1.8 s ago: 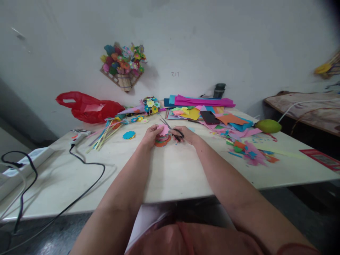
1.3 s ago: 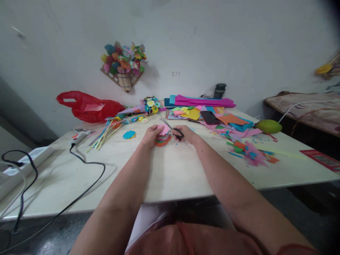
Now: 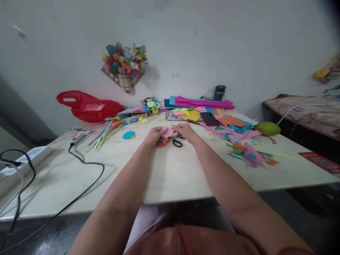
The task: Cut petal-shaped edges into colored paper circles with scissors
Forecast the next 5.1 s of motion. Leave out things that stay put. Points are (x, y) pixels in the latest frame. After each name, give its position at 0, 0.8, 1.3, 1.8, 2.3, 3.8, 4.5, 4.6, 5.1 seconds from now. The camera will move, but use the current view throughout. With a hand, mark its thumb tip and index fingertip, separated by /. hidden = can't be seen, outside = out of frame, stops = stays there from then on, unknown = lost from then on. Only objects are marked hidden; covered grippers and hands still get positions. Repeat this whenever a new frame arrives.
pink paper flower: (168, 132) (170, 134) (170, 134) (169, 129) (170, 129) (159, 123) (124, 133) (125, 133) (129, 134)
left hand: (170, 128)/(167, 134) (173, 133)/(169, 136) (172, 133)/(168, 137) (170, 131)/(168, 127) (165, 129)/(164, 122) (158, 123)/(157, 128) (126, 130)/(122, 128) (127, 128)/(124, 126) (160, 135)/(156, 134)
right hand: (171, 126)/(173, 132) (173, 131)/(173, 132) (177, 127)/(176, 129) (176, 127)/(175, 129) (171, 130)/(175, 132) (172, 132)/(174, 134) (174, 133)/(173, 136) (176, 132)/(174, 133) (173, 139)/(172, 133)

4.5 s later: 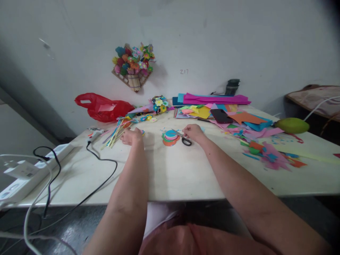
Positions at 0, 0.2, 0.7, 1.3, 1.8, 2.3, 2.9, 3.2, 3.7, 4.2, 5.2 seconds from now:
blue paper circle: (171, 133) (171, 133) (171, 133) (171, 133) (171, 131) (170, 126) (178, 128) (175, 126) (176, 128) (174, 126) (174, 126)
light blue paper flower: (202, 130) (202, 130) (202, 130) (202, 130) (202, 130) (202, 130) (202, 130) (202, 130) (202, 130) (200, 126) (194, 122)
left hand: (136, 128)/(132, 127) (137, 127)/(134, 124) (168, 133)/(165, 132) (171, 135)/(168, 133) (169, 132)/(167, 129) (169, 126)/(167, 129) (180, 128)/(174, 130) (178, 125)/(172, 128) (178, 126)/(171, 130) (176, 125)/(169, 129) (174, 125)/(169, 131)
right hand: (183, 131)/(182, 134) (185, 130)/(183, 131) (182, 137)/(180, 131) (188, 134)/(185, 129) (187, 134)/(184, 131) (185, 132)/(184, 131) (179, 128)/(182, 129) (185, 123)/(186, 128) (203, 128)/(205, 128) (202, 127)/(203, 128) (195, 123)/(195, 125)

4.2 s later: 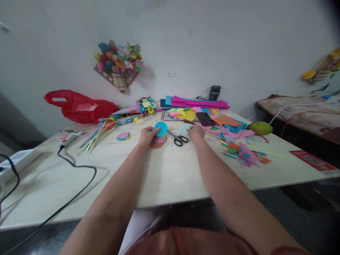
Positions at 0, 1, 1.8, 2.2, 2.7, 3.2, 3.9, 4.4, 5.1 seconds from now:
light blue paper flower: (185, 129) (179, 125) (176, 124) (169, 125) (166, 133) stops
right hand: (189, 129)/(189, 131) (182, 125)/(181, 127) (177, 125)/(178, 129) (170, 125)/(175, 129) (169, 129)/(168, 128) (170, 129)/(168, 129) (164, 128)/(170, 131) stops

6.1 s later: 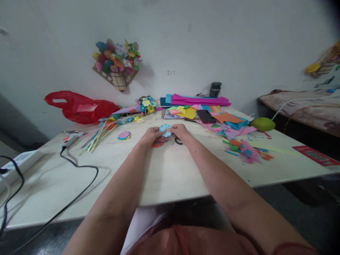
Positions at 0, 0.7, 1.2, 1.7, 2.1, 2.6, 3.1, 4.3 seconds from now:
left hand: (168, 131)/(165, 133) (167, 131)/(165, 133) (168, 131)/(165, 133) (168, 131)/(164, 133) (169, 130)/(165, 133) (164, 123)/(165, 131) (169, 131)/(166, 134) (169, 131)/(166, 136)
right hand: (162, 128)/(171, 132) (162, 128)/(172, 132) (162, 127)/(172, 132) (169, 120)/(170, 129) (163, 128)/(171, 132) stops

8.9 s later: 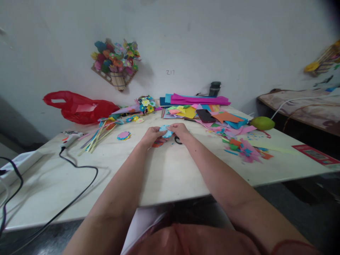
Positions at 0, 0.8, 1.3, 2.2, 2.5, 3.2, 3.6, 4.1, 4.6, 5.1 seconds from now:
right hand: (163, 127)/(168, 130) (162, 126)/(168, 129) (162, 127)/(168, 129) (165, 128)/(168, 129) (164, 128)/(168, 129) (163, 129)/(169, 131) (163, 128)/(169, 130) (163, 125)/(168, 128) (167, 124)/(170, 127) (177, 135)/(179, 132)

